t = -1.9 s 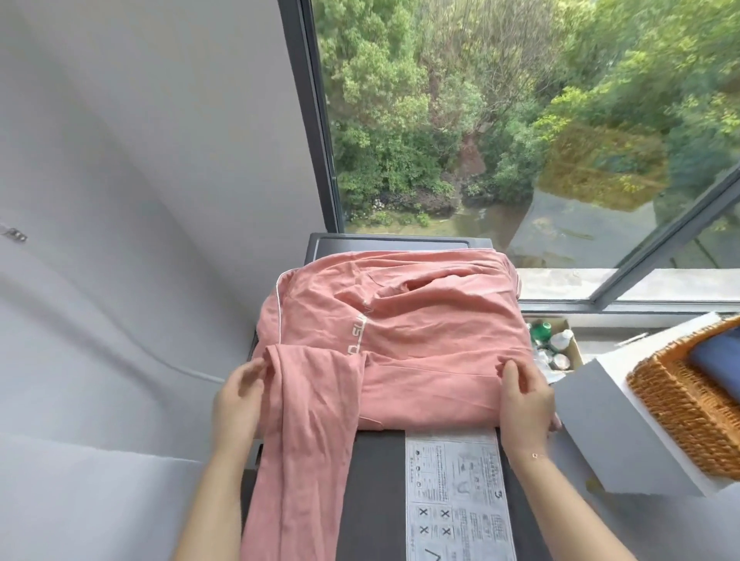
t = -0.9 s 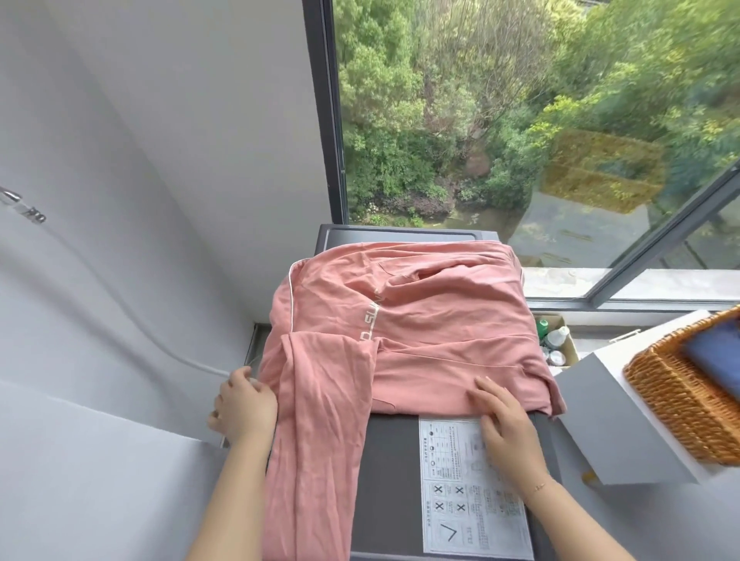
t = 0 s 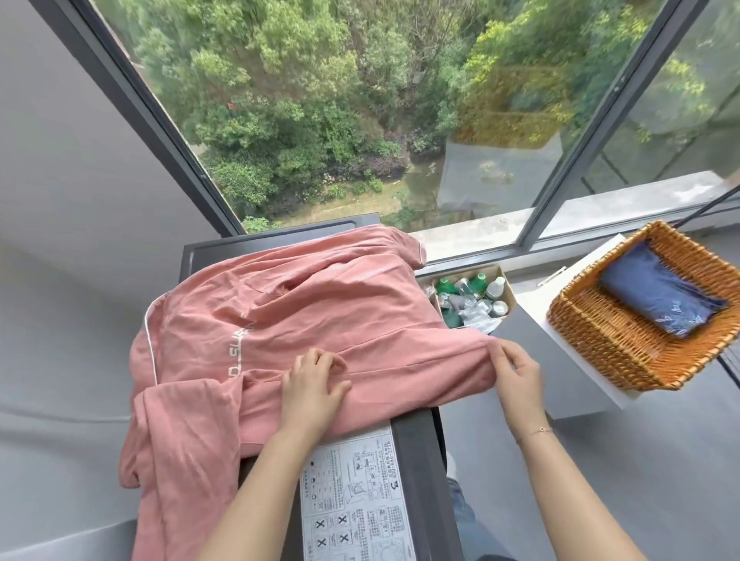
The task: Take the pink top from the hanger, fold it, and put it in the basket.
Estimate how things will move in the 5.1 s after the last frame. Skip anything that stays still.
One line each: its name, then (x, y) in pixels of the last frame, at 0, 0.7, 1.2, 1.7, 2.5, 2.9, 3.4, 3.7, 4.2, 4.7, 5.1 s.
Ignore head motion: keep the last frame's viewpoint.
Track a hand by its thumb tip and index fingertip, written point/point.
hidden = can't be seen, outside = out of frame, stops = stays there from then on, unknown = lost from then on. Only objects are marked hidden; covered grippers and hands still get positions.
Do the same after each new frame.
pink pajama top: (295, 347) (299, 340) (297, 341) (287, 358) (275, 365) (286, 369) (293, 347) (296, 351) (288, 362) (292, 368) (286, 373)
left hand: (351, 377)/(345, 366) (345, 371)/(347, 371) (345, 387)/(353, 383) (339, 441)/(323, 437) (344, 481)/(332, 474) (341, 461)/(317, 462) (321, 376)/(300, 390) (285, 404)/(256, 415) (302, 407)/(282, 414) (296, 412)/(281, 429) (233, 400)/(231, 398)
right hand: (489, 342)/(477, 347) (442, 356)/(462, 375) (491, 351)/(488, 345) (508, 392)/(509, 386) (470, 417)/(471, 422) (512, 421)/(500, 419) (462, 363)/(463, 358) (478, 382)/(466, 380) (501, 374)/(493, 385) (458, 374)/(457, 387) (374, 403)/(371, 377)

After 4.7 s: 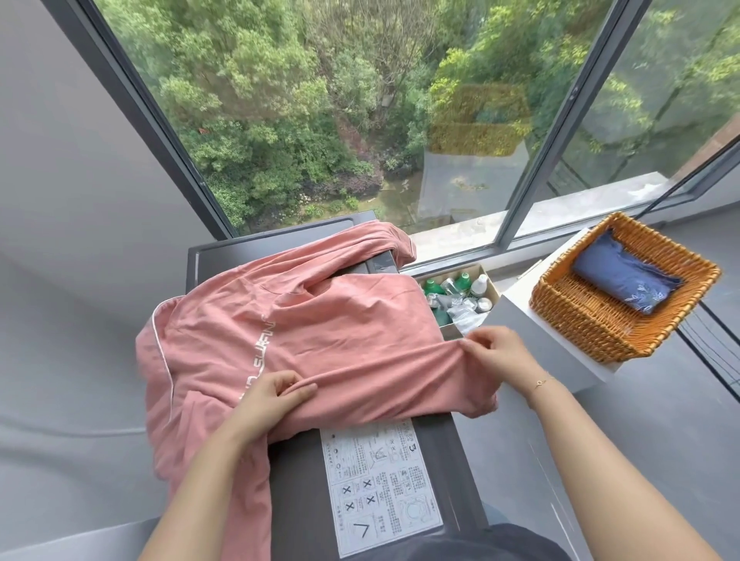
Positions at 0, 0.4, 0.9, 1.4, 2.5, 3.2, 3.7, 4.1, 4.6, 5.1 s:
pink pajama top: (310, 347) (304, 352) (289, 365) (253, 393) (272, 353) (285, 354) (270, 356) (268, 356) (295, 349) (303, 351)
left hand: (316, 387)/(303, 402) (256, 379)/(253, 379) (223, 539)/(185, 544) (190, 451)/(199, 460) (116, 409)/(113, 422) (198, 386)/(182, 376) (160, 375)/(154, 377) (150, 410)/(159, 392) (174, 443)/(202, 419) (304, 399)/(321, 422)
right hand: (461, 343)/(461, 353) (389, 373)/(383, 350) (364, 406)/(361, 364) (303, 476)/(289, 482) (322, 369)/(330, 372) (328, 332)/(364, 337) (342, 214)/(332, 221) (418, 262)/(415, 257) (466, 328)/(472, 322) (435, 340)/(448, 368)

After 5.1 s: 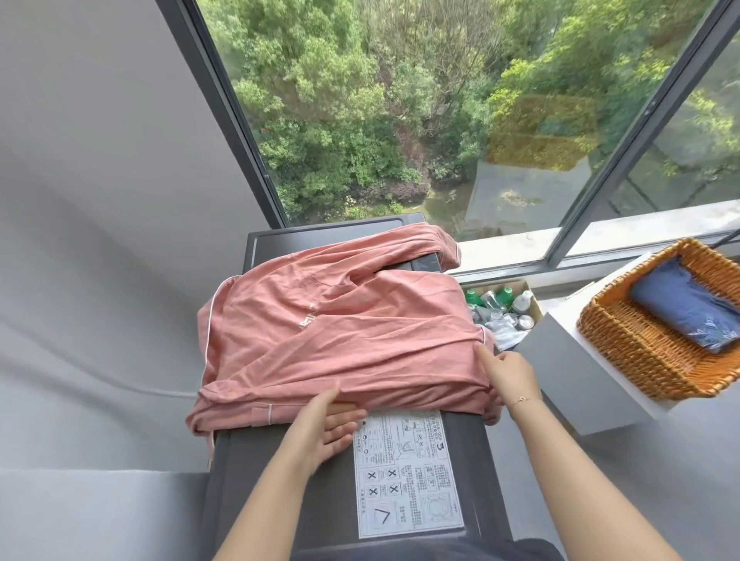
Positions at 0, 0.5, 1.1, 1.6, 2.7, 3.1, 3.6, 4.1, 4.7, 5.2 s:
pink pajama top: (345, 338) (347, 335) (345, 338) (343, 333) (346, 343) (344, 342) (343, 340) (349, 343) (355, 324) (354, 351)
left hand: (341, 382)/(355, 407) (342, 385)/(345, 391) (351, 400)/(355, 410) (335, 391)/(327, 386) (319, 404)/(320, 396) (303, 361)/(289, 345) (291, 350)/(285, 356) (307, 265)/(306, 250) (265, 220)/(264, 221) (268, 319)/(262, 306)
right hand: (474, 344)/(485, 374) (482, 318)/(494, 339) (504, 342)/(514, 366) (525, 315)/(529, 335) (508, 357)/(508, 366) (487, 370)/(481, 383) (490, 370)/(513, 385) (467, 297)/(452, 278) (484, 273)/(482, 282) (498, 347)/(494, 341)

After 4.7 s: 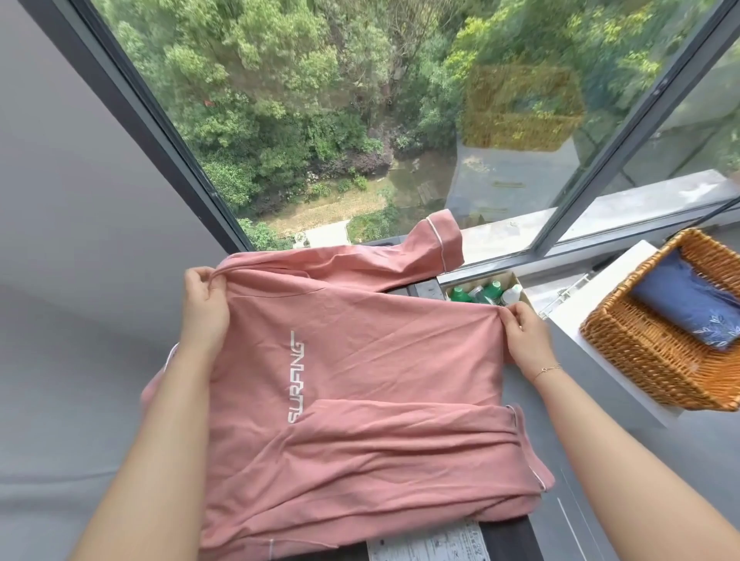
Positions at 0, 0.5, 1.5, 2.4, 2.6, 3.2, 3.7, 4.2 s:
pink pajama top: (353, 399) (356, 442) (337, 437) (324, 444) (308, 466) (320, 487) (339, 444) (338, 447)
left hand: (217, 273)/(215, 273) (237, 420)/(226, 409) (235, 426)/(259, 386) (282, 408)/(262, 377) (284, 439)/(272, 393) (255, 442)/(229, 463) (369, 446)/(349, 408) (319, 462)/(312, 424)
right hand: (500, 310)/(498, 322) (526, 402)/(519, 394) (387, 292)/(383, 300) (429, 263)/(420, 254) (490, 280)/(464, 252) (572, 364)/(538, 336) (441, 421)/(456, 375) (414, 432)/(416, 389)

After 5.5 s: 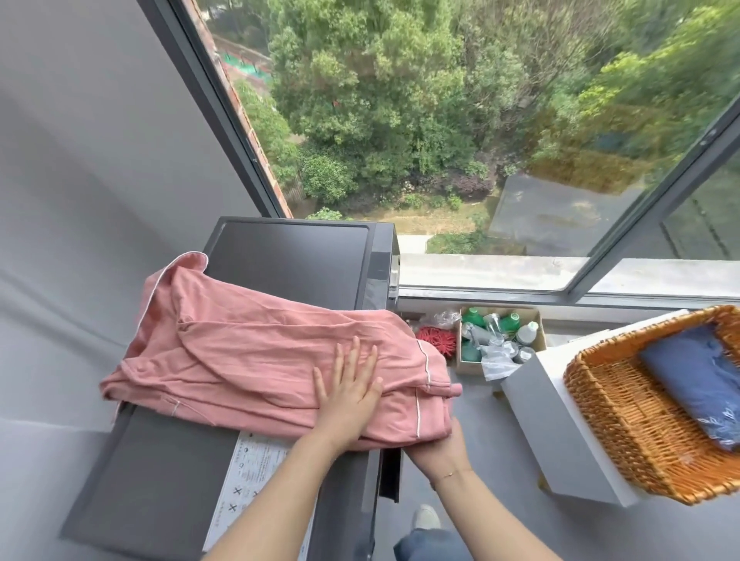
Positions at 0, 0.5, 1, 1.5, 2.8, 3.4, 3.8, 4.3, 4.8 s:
pink pajama top: (283, 364) (300, 375) (321, 389) (255, 378) (257, 382) (261, 383) (274, 378) (275, 369) (267, 364)

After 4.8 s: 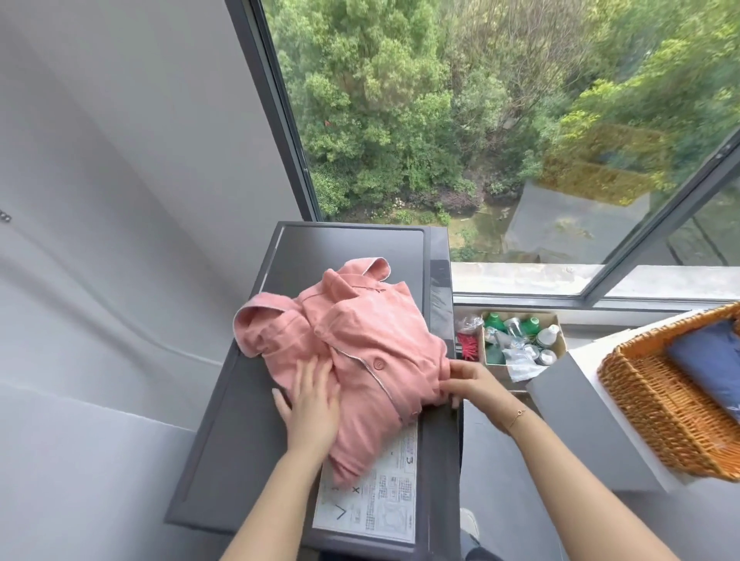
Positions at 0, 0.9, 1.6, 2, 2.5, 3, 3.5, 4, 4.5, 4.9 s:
pink pajama top: (356, 353) (351, 364) (356, 370) (359, 385) (362, 385) (355, 388) (351, 383) (348, 374) (351, 376) (345, 373)
left hand: (337, 380)/(326, 354) (324, 457)/(323, 461) (311, 457)/(308, 459) (281, 458)/(297, 476) (300, 371)/(277, 364) (284, 357)/(280, 357) (280, 337)/(272, 330) (319, 334)/(324, 327) (289, 325)/(276, 330) (302, 344)/(301, 352)
right hand: (440, 391)/(439, 387) (437, 399)/(429, 401) (443, 399)/(439, 405) (443, 396)/(456, 422) (418, 342)/(427, 338) (417, 339)/(421, 343) (391, 320)/(397, 307) (387, 298)/(402, 305) (402, 309)/(412, 302) (360, 328)/(372, 334)

